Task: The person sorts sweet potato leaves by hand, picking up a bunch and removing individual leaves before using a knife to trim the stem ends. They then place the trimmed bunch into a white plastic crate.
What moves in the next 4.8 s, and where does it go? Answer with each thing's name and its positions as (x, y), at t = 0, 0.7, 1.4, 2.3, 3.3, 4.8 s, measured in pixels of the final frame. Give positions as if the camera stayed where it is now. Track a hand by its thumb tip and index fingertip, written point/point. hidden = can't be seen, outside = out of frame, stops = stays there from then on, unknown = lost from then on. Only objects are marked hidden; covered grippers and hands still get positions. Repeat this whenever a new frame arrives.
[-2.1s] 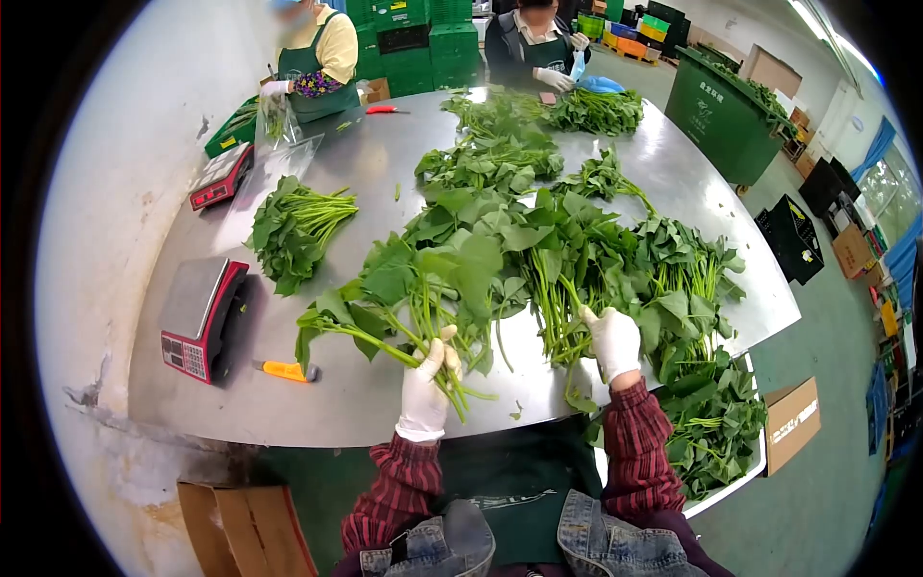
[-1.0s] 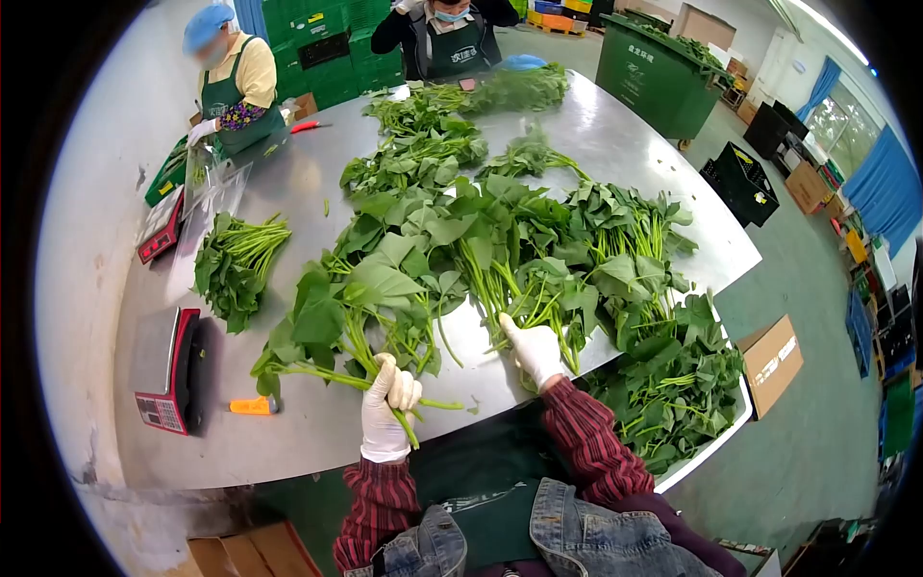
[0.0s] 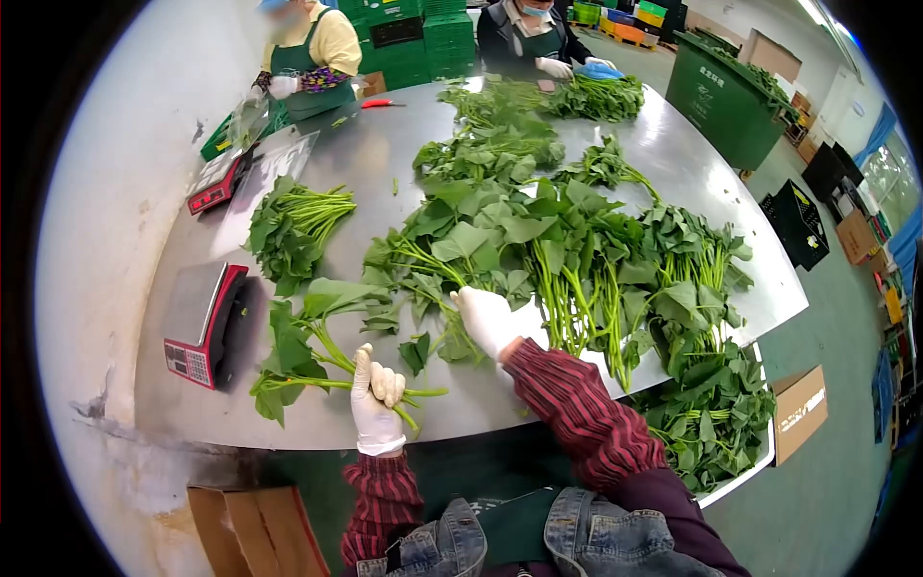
bunch of sweet potato leaves: (314, 349) (347, 289) (335, 306) (303, 329) (347, 318) (393, 304)
thick leafy sweet potato stem: (425, 257) (441, 208) hidden hidden hidden hidden
left hand: (357, 355)/(369, 348) (440, 310)/(437, 301) (395, 323)/(403, 308) (348, 347)/(358, 332) (422, 349)/(413, 346) (430, 354)/(434, 347)
right hand: (456, 297)/(465, 305) (482, 280)/(511, 278) (532, 308)/(553, 316) (569, 303)/(571, 312) (490, 332)/(496, 331) (459, 373)/(482, 361)

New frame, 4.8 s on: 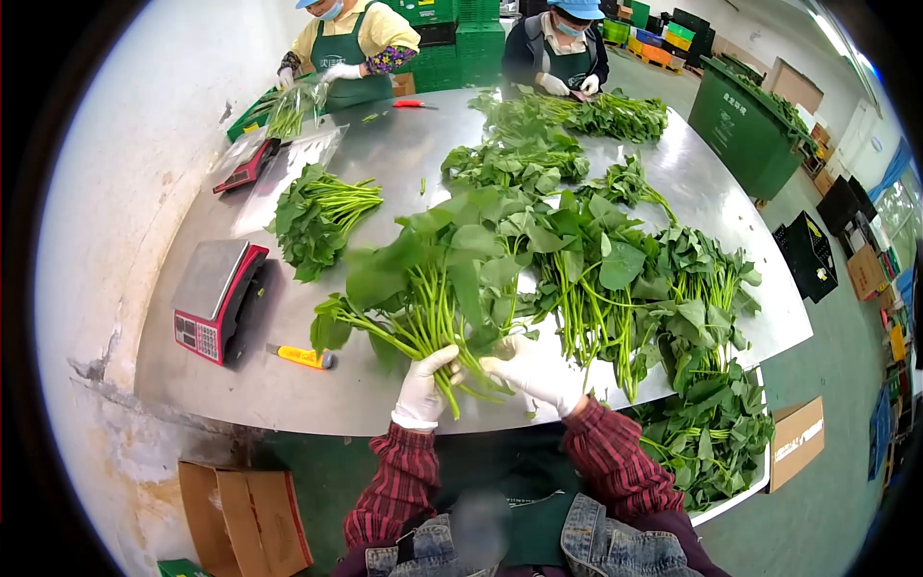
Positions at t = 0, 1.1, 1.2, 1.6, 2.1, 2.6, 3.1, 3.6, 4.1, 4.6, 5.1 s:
bunch of sweet potato leaves: (418, 296) (405, 283) (420, 281) (395, 290) (393, 286) (377, 297) (342, 307) (330, 300) (402, 256) (414, 305) (363, 286)
leafy sweet potato sprig: hidden hidden hidden (588, 285) (673, 322) (735, 352) hidden hidden hidden hidden hidden
small handful of sweet potato stems: hidden hidden hidden hidden hidden (498, 255) (498, 255) (498, 213) (483, 240) (467, 270) (466, 257)
left hand: (450, 347)/(453, 340) (436, 329)/(443, 325) (450, 334)/(455, 329) (425, 326)/(437, 323) (438, 331)/(444, 332) (429, 329)/(439, 327) (400, 335)/(401, 335) (390, 330)/(390, 327) (459, 293)/(453, 290) (467, 341)/(466, 332) (442, 332)/(435, 328)
right hand: (478, 367)/(499, 358) (481, 337)/(496, 348) (464, 330)/(476, 342) (496, 352)/(499, 361) (479, 379)/(508, 369) (661, 425)/(674, 430) (523, 332)/(529, 338) (513, 272)/(523, 273) (479, 331)/(481, 330) (488, 326)/(493, 342) (485, 340)/(496, 343)

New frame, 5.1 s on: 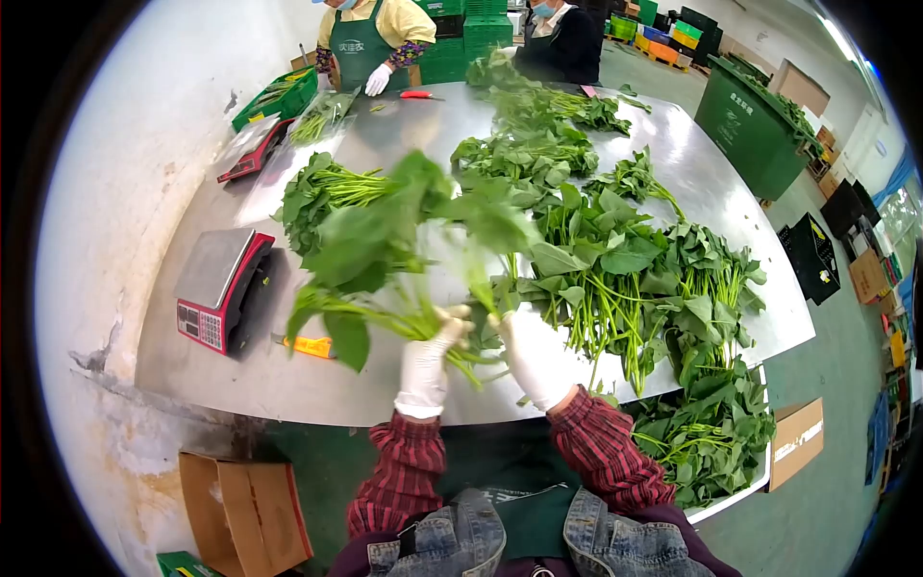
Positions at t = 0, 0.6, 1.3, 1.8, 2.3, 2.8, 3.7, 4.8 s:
bunch of sweet potato leaves: (375, 274) (378, 281) (353, 292) (349, 285) (407, 282) (350, 301) (299, 306) (313, 254)
leafy sweet potato sprig: hidden (486, 278) (658, 239) hidden hidden hidden hidden hidden
small cluster of sweet potato stems: hidden hidden (479, 214) (479, 214) (479, 214) (479, 214) (494, 150) hidden
left hand: (455, 322)/(447, 317) (429, 331)/(433, 318) (390, 327)/(400, 302) (386, 325)/(404, 317) (439, 338)/(444, 328) (378, 324)/(392, 325) (343, 328)/(344, 318) (394, 278)/(378, 274)
right hand: (499, 330)/(509, 333) (506, 338)/(503, 345) (582, 283)/(588, 294) (457, 309)/(469, 328) (448, 333)/(460, 352) (518, 323)/(516, 341) (513, 205)/(531, 216) (523, 309)/(529, 310)

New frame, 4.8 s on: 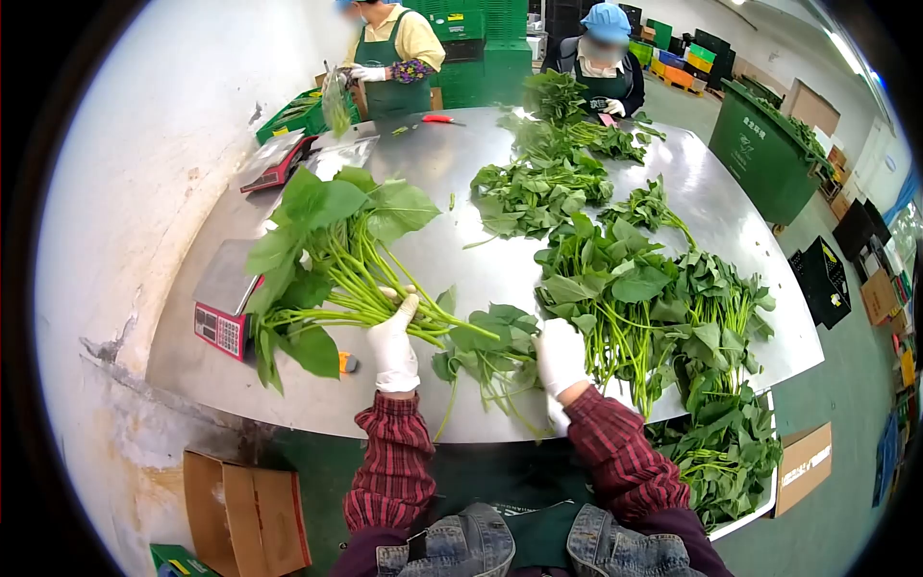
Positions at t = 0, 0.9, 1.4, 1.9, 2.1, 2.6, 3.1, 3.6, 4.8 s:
bunch of sweet potato leaves: (339, 271) (393, 290) (380, 296) (429, 307) (438, 299) (372, 303) (391, 299) (388, 305) (343, 312)
loose sweet potato leaves and stalks: (490, 346) (490, 346) (490, 346) (490, 346) (490, 346) (490, 346) (478, 331) (494, 343) (494, 343)
left hand: (414, 298)/(400, 294) (456, 340)/(441, 333) (443, 339)/(435, 328) (462, 356)/(476, 331) (469, 357)/(482, 353) (425, 343)/(426, 331) (447, 346)/(449, 337) (441, 345)/(441, 335) (411, 343)/(406, 331)
right hand: (536, 333)/(541, 334) (519, 342)/(522, 359) (503, 370)/(530, 373) (499, 396)/(509, 423) (503, 405)/(511, 428) (620, 350)/(625, 363) (502, 328)/(506, 329) (531, 315)/(534, 319) (650, 309)/(644, 315)

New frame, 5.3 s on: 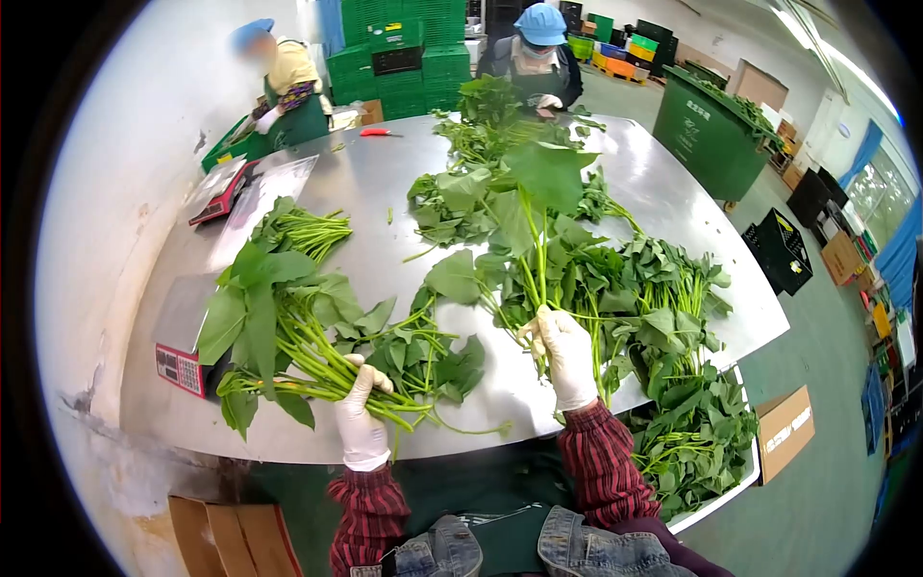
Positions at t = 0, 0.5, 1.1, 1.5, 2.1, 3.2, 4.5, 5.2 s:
bunch of sweet potato leaves: (286, 339) (302, 349) (343, 328) (322, 356) (320, 343) (326, 333) (311, 340) (363, 321)
long leafy sweet potato stem: (541, 216) (375, 286) (408, 316) hidden hidden hidden hidden hidden
large sweet potato leaf: (548, 173) (457, 242) (357, 330) (537, 397) hidden hidden hidden hidden
left hand: (367, 367)/(360, 360) (396, 370)/(381, 362) (431, 386)/(415, 370) (381, 368)/(370, 360) (376, 372)/(369, 356) (389, 381)/(388, 362) (387, 385)/(376, 366) (435, 396)/(432, 382)
right hand: (546, 311)/(530, 331) (438, 380)/(447, 388) (416, 369)/(430, 376) (454, 418)/(450, 422) (434, 426)/(453, 432) (449, 418)/(459, 414) (474, 307)/(475, 329) (507, 259)/(465, 302)

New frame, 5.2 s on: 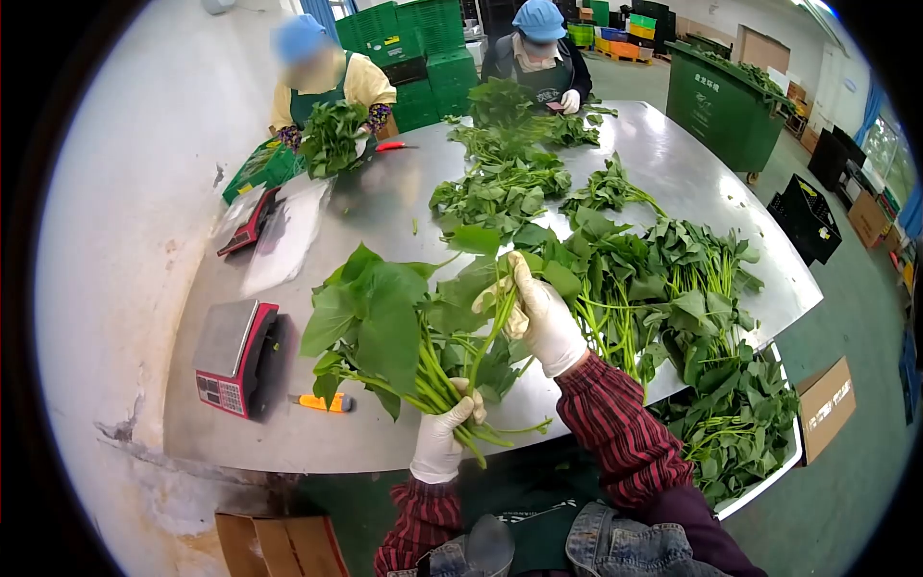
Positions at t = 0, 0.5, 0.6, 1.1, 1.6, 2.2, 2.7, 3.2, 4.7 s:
bunch of sweet potato leaves: (392, 332) (396, 334) (402, 335) (360, 361) (361, 361) (387, 352) (399, 341) (401, 345) (357, 356)
long leafy sweet potato stem: hidden hidden hidden (581, 292) (586, 240) (459, 302) (441, 334) hidden hidden
few long sweet potato stems: hidden hidden hidden hidden hidden hidden (576, 298) (576, 298) (576, 245)
left hand: (467, 399)/(464, 385) (458, 398)/(458, 383) (455, 397)/(458, 381) (423, 392)/(414, 377) (415, 390)/(413, 375) (468, 386)/(455, 373) (475, 389)/(471, 373) (459, 388)/(457, 374) (399, 383)/(397, 372)
right hand: (522, 259)/(487, 305) (498, 301)/(482, 322) (491, 313)/(482, 333) (583, 329)/(597, 334) (595, 317)/(592, 342) (505, 388)/(516, 409) (484, 411)/(506, 421) (489, 395)/(495, 398) (621, 317)/(620, 330)

